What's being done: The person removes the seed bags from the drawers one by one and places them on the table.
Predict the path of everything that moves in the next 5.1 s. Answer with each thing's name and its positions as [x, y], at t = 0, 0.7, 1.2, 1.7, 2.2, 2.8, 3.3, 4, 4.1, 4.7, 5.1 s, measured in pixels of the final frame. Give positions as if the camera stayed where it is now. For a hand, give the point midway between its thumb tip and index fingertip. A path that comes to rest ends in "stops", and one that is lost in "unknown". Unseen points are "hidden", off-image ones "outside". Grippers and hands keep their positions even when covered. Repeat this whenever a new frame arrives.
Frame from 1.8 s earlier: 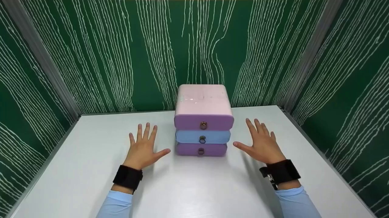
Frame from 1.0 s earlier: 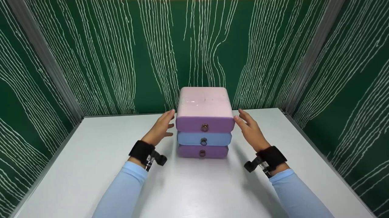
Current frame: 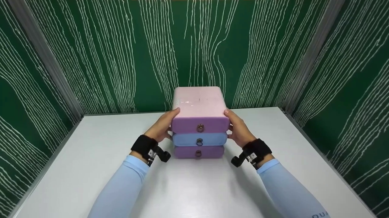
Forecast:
purple drawer with ring pull: [200, 125] [196, 128] [196, 128] [196, 128] [198, 128] [198, 129] [199, 137] [200, 147] [200, 148] stops
right hand: [232, 108] [229, 111] [236, 117] [208, 135] [206, 134] [204, 138] [205, 150] [207, 167] [207, 168] [208, 173] [208, 173]

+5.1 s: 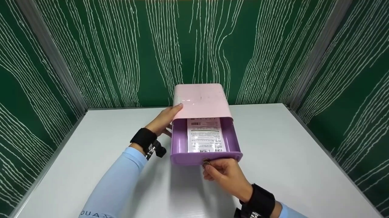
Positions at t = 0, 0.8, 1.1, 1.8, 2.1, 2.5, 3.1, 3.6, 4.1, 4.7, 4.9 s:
left hand: [189, 105] [181, 97] [177, 93] [185, 99] [192, 110] [198, 120] [202, 126] [203, 128] [200, 128] [194, 133] [195, 126]
right hand: [212, 168] [215, 173] [225, 162] [233, 112] [231, 109] [223, 120] [215, 126] [216, 139] [213, 129] [227, 131] [229, 131]

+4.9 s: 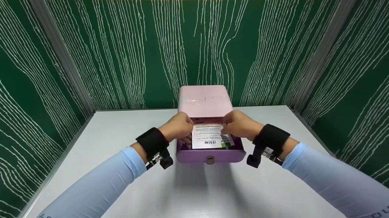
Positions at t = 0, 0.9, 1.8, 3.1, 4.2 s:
seed packet with colorful flower photo: [210, 134] [215, 132] [213, 116] [209, 94] [253, 86]
left hand: [200, 126] [204, 123] [207, 116] [207, 97] [193, 106]
right hand: [232, 131] [235, 129] [237, 116] [229, 109] [268, 100]

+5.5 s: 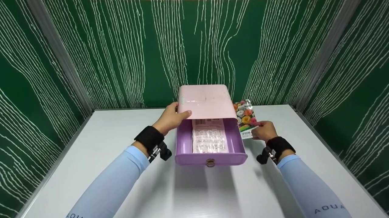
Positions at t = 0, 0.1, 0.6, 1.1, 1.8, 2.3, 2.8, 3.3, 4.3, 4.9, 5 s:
seed packet with colorful flower photo: [244, 119] [245, 121] [245, 130] [244, 132] [245, 134] [249, 143] stops
left hand: [193, 106] [194, 106] [194, 107] [194, 106] [193, 106] [193, 106] [194, 105] [190, 93] [208, 131] [214, 132] [213, 132]
right hand: [260, 128] [260, 130] [258, 139] [259, 143] [259, 145] [259, 131] [257, 107] [246, 96] [226, 136] [230, 141] [229, 141]

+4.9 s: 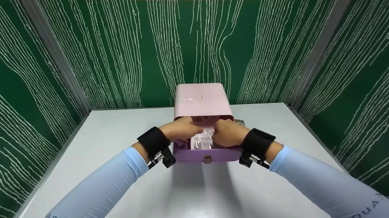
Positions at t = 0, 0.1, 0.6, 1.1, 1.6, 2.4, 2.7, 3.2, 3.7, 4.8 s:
pink seed packet with storefront drawing: [205, 134] [205, 134] [205, 134] [207, 134] [210, 132] [213, 130] [210, 118] [205, 108] [203, 104] [234, 92]
left hand: [210, 130] [210, 130] [207, 132] [199, 129] [198, 125] [207, 120] [207, 116] [207, 109] [205, 105] [191, 97]
right hand: [226, 138] [225, 138] [226, 138] [227, 133] [228, 132] [224, 130] [226, 120] [227, 114] [219, 116] [247, 101]

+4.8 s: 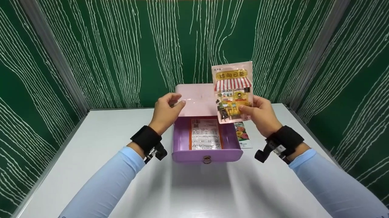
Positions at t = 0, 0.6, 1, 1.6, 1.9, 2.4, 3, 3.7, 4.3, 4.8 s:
pink seed packet with storefront drawing: [233, 93] [257, 96] [264, 106] [263, 121] [261, 126] [260, 128] [258, 133] stops
left hand: [191, 98] [184, 102] [186, 105] [188, 107] [189, 107] [189, 107] [188, 107] [189, 107] [188, 105] [184, 100]
right hand: [246, 101] [269, 104] [276, 114] [279, 126] [278, 131] [276, 136] [276, 135] [273, 136] [270, 126] [254, 112]

